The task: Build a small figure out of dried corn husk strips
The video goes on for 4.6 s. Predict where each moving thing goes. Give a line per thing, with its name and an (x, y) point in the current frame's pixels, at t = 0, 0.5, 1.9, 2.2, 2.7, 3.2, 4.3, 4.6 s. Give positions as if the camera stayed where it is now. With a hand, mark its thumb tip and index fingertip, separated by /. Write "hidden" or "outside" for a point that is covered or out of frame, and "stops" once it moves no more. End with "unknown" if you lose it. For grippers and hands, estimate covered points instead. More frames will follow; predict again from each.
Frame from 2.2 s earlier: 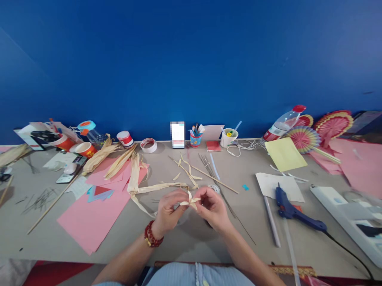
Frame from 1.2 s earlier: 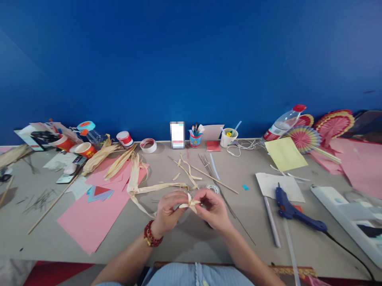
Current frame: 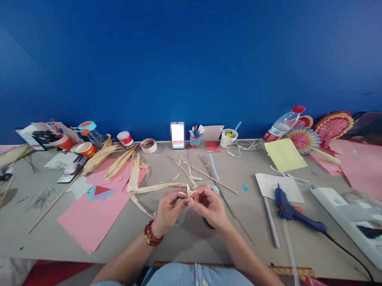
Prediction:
small corn husk figure: (189, 195) (189, 196) (190, 197) (192, 197) (192, 196) (192, 198) (192, 206) (192, 206)
blue hot glue gun: (288, 211) (288, 211) (284, 203) (285, 205) (293, 206) (324, 209) (233, 223) (232, 223)
left hand: (188, 199)/(189, 202) (188, 199)/(189, 201) (187, 200)/(188, 200) (190, 200)/(191, 201) (191, 199)/(190, 202) (190, 201)/(190, 201) (190, 206)/(192, 207) (190, 207)/(192, 208)
right hand: (191, 202)/(193, 199) (195, 202)/(197, 202) (292, 207)/(290, 196) (295, 216)/(290, 203) (299, 217)/(297, 205) (307, 210)/(301, 204) (235, 234)/(224, 219) (233, 232)/(222, 219)

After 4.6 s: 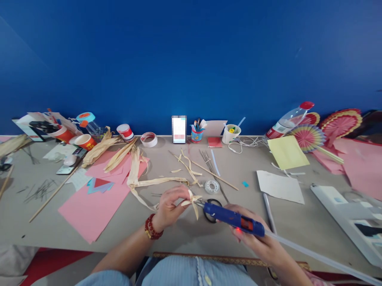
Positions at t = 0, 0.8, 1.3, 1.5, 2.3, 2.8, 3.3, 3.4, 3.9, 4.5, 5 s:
small corn husk figure: (192, 201) (192, 201) (192, 201) (191, 200) (190, 199) (191, 197) (190, 194) (189, 193) (187, 194) (190, 192) (192, 196)
blue hot glue gun: (233, 218) (232, 220) (229, 223) (229, 227) (227, 227) (225, 230) (229, 235) (242, 237) (282, 196) stops
right hand: (233, 228)/(222, 214) (232, 230)/(223, 217) (227, 232)/(222, 218) (228, 238)/(222, 221) (229, 235)/(221, 218) (228, 238)/(219, 219) (230, 244)/(223, 224) (237, 242)/(231, 225) (287, 205)/(283, 195) (252, 208)/(251, 204) (201, 205)/(196, 204)

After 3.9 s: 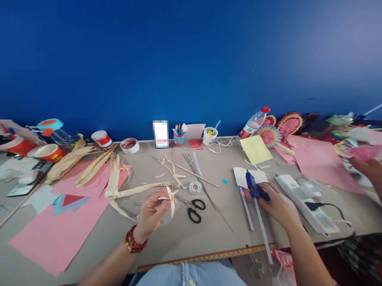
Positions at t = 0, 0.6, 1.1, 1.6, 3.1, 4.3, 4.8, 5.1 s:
small corn husk figure: (171, 198) (173, 196) (175, 199) (177, 200) (178, 204) stops
left hand: (169, 201)/(172, 202) (173, 198)/(173, 201) (174, 201)/(174, 203) (177, 202)/(177, 203) (175, 207)/(178, 206) stops
right hand: (259, 195)/(256, 187) (230, 202)/(229, 199) (185, 207)/(179, 207) (186, 205)/(180, 204) (181, 204)/(182, 206) stops

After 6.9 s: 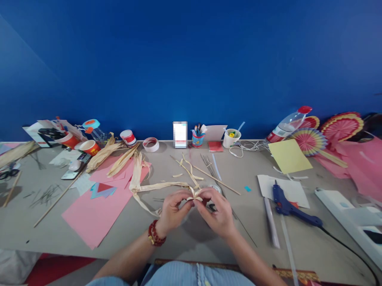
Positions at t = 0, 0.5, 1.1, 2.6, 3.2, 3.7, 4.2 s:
left hand: (193, 201)/(195, 202) (191, 199)/(193, 198) (189, 199)/(190, 199) (191, 198)/(191, 199) (190, 198)/(191, 200) (189, 200)/(191, 200) (191, 198)/(190, 196)

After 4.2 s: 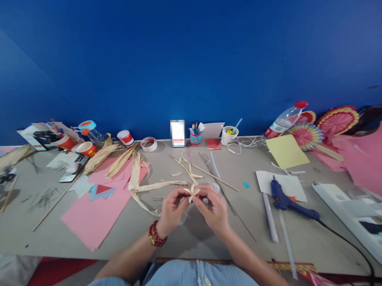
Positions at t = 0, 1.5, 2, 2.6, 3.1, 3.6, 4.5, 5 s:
small corn husk figure: (192, 193) (183, 184) (183, 185) (182, 186) (184, 187) (182, 185) (192, 186) (194, 185)

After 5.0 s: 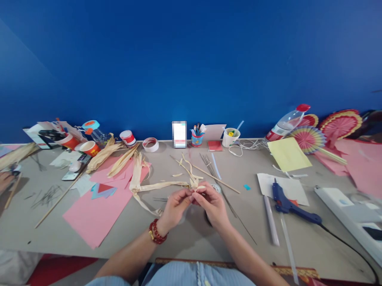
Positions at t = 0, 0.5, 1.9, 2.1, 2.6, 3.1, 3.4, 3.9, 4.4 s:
small corn husk figure: (195, 186) (196, 187) (210, 179) (211, 177) (204, 186) (196, 190) (185, 183) (179, 185) (187, 190)
left hand: (194, 196)/(195, 200) (194, 196)/(193, 202) (188, 196)/(192, 187) (180, 193)/(188, 187) (178, 189)/(181, 183) (196, 195)/(196, 195) (188, 188)/(189, 188) (181, 187)/(182, 188) (187, 195)/(188, 195)
right hand: (195, 194)/(195, 196) (194, 194)/(195, 198) (204, 184)/(207, 188) (206, 183)/(209, 189) (202, 191)/(205, 195) (197, 197)/(199, 201) (191, 206)/(191, 208) (211, 195)/(207, 195) (218, 181)/(213, 182)

